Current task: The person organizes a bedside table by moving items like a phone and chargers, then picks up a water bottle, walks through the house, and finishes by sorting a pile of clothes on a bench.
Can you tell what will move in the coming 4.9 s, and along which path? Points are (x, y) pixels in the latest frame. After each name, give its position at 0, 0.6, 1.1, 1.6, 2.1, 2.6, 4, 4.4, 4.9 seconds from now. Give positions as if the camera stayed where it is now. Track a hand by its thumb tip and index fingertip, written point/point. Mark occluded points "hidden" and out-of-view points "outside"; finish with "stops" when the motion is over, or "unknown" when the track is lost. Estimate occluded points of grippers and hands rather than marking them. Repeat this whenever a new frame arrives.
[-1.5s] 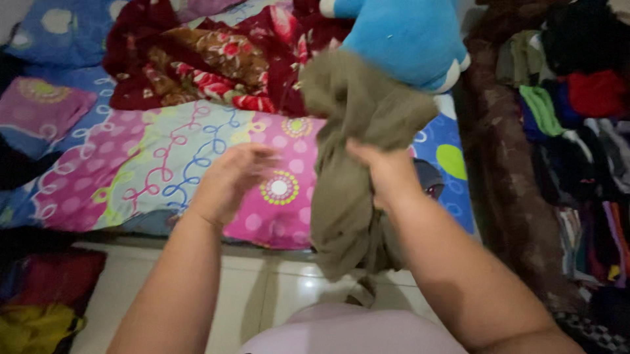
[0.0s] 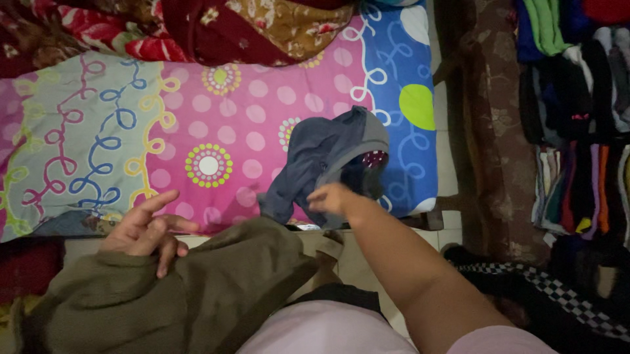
olive green shirt: (167, 295) (160, 281) (146, 274) (166, 350) (274, 352) outside hidden hidden hidden
navy garment with gray trim: (330, 157) (340, 174) outside outside outside hidden outside outside outside
black garment with checkered stripe: (551, 300) (551, 300) (551, 300) (551, 300) (551, 300) (551, 300) (625, 342) outside outside
left hand: (158, 220)/(174, 196) (189, 194)/(206, 173) (179, 190)/(200, 169) outside/(374, 346) (439, 320)/(431, 319) (524, 345)/(524, 335) (551, 245)/(586, 258) (558, 245)/(595, 250) (589, 250)/(629, 250)
right hand: (313, 210)/(309, 198) (400, 142)/(403, 144) (613, 205)/(593, 184) outside outside outside outside outside outside

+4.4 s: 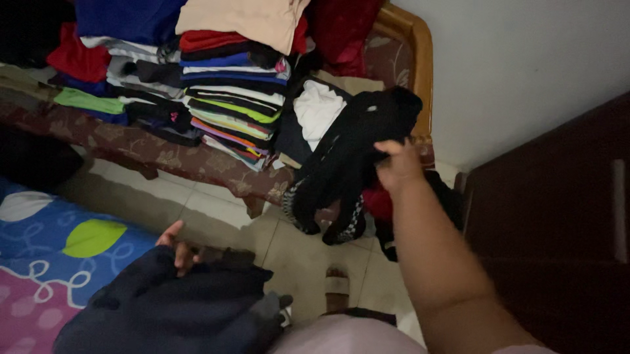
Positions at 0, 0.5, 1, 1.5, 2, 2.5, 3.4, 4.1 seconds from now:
navy garment with gray trim: (177, 310) (170, 305) (208, 301) (247, 309) hidden hidden hidden hidden
black garment with checkered stripe: (349, 157) (321, 147) (145, 246) (182, 270) (180, 267) (200, 251) (204, 236) hidden
red garment: (377, 202) (377, 202) (377, 202) (344, 201) (379, 161) (398, 160) (489, 69) (178, 296)
left hand: (169, 243)/(184, 219) (171, 230)/(186, 199) (161, 227)/(167, 189) (178, 218)/(177, 179) (184, 219)/(182, 171) (186, 220)/(177, 171) (175, 204)/(160, 161) (201, 120)/(215, 96)
right hand: (377, 146)/(380, 123) (343, 147)/(372, 139) (346, 192)/(363, 174) (377, 210)/(377, 202) (427, 133)/(432, 99) (474, 99)/(490, 66) outside unknown

